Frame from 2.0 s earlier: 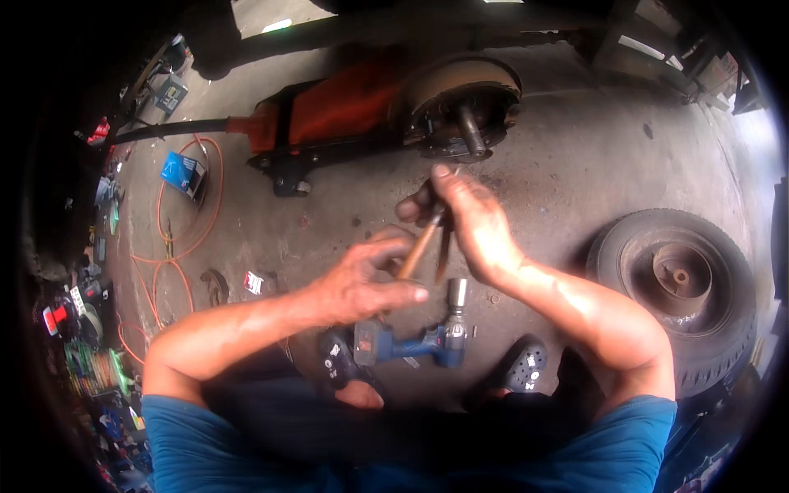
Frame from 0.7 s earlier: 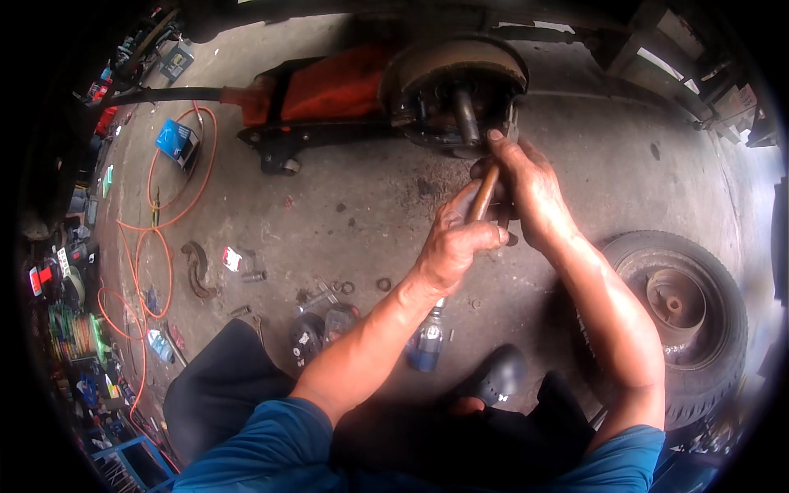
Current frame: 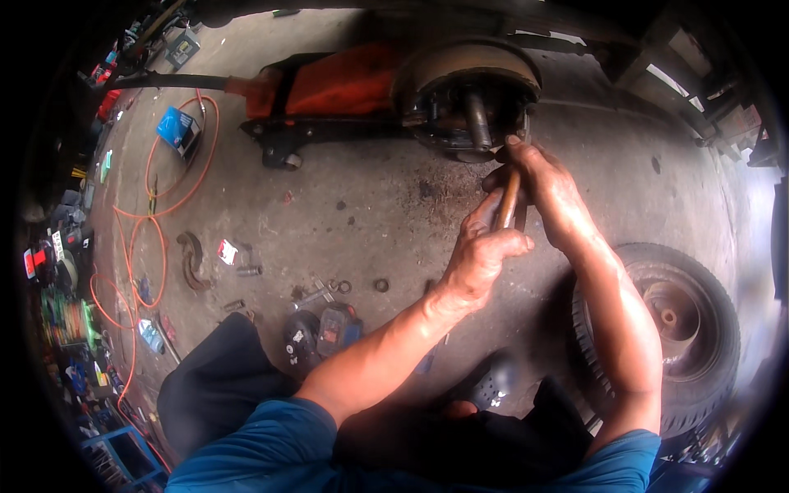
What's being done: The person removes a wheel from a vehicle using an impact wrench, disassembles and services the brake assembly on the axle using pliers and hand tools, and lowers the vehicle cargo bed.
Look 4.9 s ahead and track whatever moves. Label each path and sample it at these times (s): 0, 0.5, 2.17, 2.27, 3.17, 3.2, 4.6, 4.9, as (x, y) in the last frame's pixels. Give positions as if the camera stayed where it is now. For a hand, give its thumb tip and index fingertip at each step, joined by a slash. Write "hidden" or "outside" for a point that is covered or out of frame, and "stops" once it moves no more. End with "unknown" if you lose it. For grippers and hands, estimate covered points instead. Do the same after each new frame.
orange-handled pliers: (513, 191) (514, 187) (475, 282) (472, 277) (509, 198) (509, 198) (508, 189) (507, 190)
left hand: (525, 240)/(528, 182) (527, 233)/(535, 184) (482, 310)/(487, 294) (482, 303)/(485, 286) (507, 249)/(521, 200) stops
right hand: (520, 140)/(506, 158) (524, 140)/(505, 158) (496, 225)/(495, 218) (504, 239)/(501, 233) (528, 142)/(520, 151) stops

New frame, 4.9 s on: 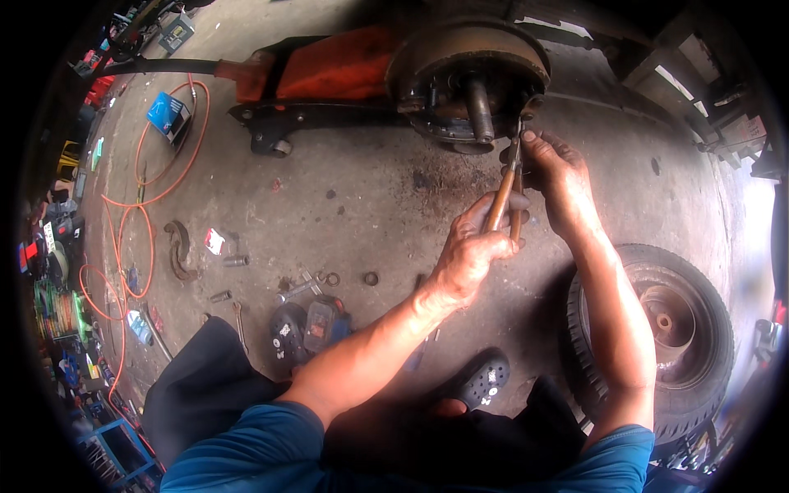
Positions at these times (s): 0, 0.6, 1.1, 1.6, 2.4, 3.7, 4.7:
orange-handled pliers: (509, 186) (512, 186) (515, 186) (517, 185) (479, 200) (455, 316) (455, 316)
left hand: (510, 245)/(522, 196) (517, 240)/(530, 199) (528, 237)/(535, 202) (525, 237)/(533, 206) (487, 252)/(497, 221) (522, 216)/(518, 167) (356, 160)/(362, 142)
right hand: (533, 133)/(518, 141) (537, 133)/(519, 141) (539, 135)/(519, 140) (533, 134)/(522, 145) (510, 147)/(511, 145) (543, 119)/(540, 113) (494, 199)/(493, 191)

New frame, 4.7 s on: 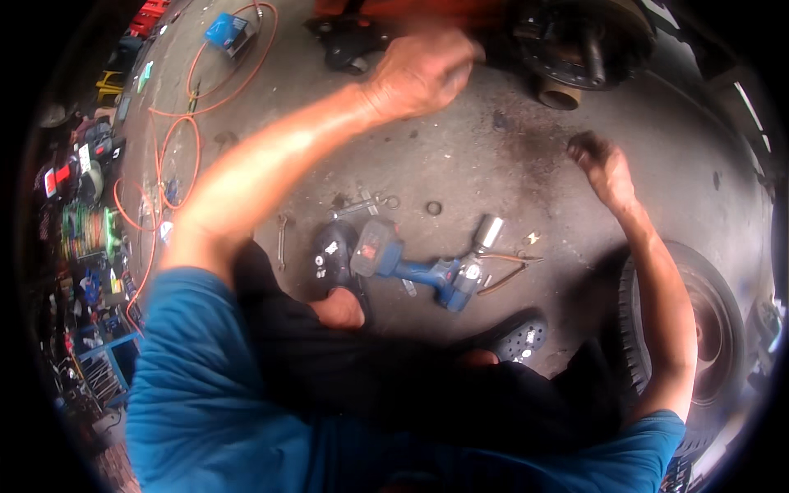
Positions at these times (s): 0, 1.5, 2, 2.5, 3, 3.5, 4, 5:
long chrome socket wrench: (354, 207) (354, 207) (354, 207) (354, 207) (354, 204) (354, 200) (354, 198) (305, 178)
left hand: (447, 75)/(457, 59) (368, 203)/(377, 192) (355, 211)/(367, 197) (348, 214)/(354, 204) (342, 212)/(345, 205) (339, 214)/(342, 206) (336, 189)/(339, 183) (333, 189)/(341, 178)
right hand: (573, 153)/(572, 146) (485, 208)/(484, 205) (489, 212)/(492, 204) (490, 210)/(492, 199) (483, 208)/(492, 201) (487, 215)/(500, 207) (502, 210)/(506, 202) (496, 206)/(492, 195)

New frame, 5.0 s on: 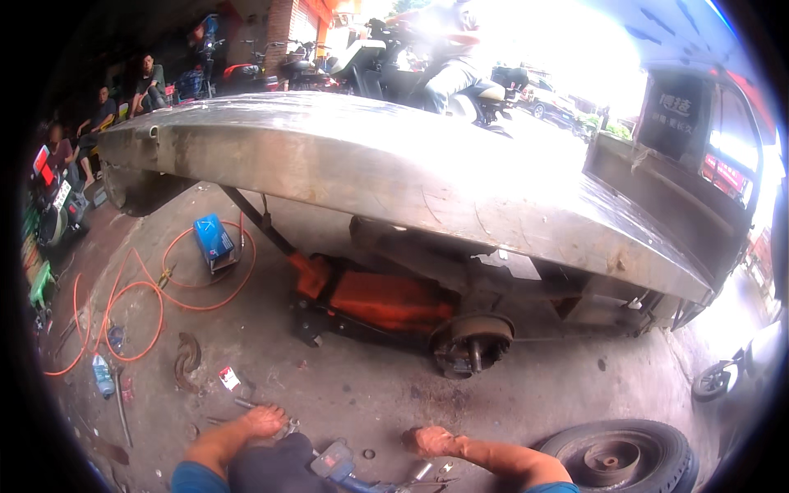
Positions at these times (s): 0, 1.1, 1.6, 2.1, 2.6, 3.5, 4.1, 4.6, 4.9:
left hand: (277, 426)/(284, 419) (231, 377)/(229, 378) (125, 350)/(129, 352) (132, 201)/(114, 210) (153, 184)/(134, 185) (160, 162)/(147, 149) unknown
right hand: (415, 450)/(410, 443) (387, 441)/(377, 431) (448, 234)/(456, 197) (428, 198)/(453, 186) (445, 179)/(462, 186) (178, 151)/(197, 133) (191, 151)/(214, 154) (173, 175)/(202, 164) (162, 221)/(202, 196)

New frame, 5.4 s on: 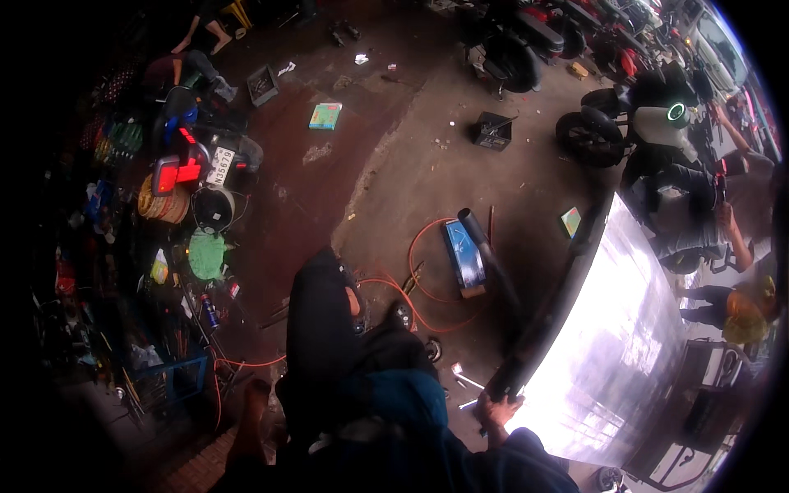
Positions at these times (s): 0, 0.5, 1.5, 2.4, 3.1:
left hand: (269, 391)/(266, 387) (243, 316)/(244, 315) (240, 228)/(239, 232) (289, 312)/(292, 317) (284, 321)/(286, 328)
right hand: (483, 395)/(510, 386) (507, 324)/(520, 333) (440, 196)/(449, 198) (349, 134)/(353, 135) (308, 137)/(312, 136)

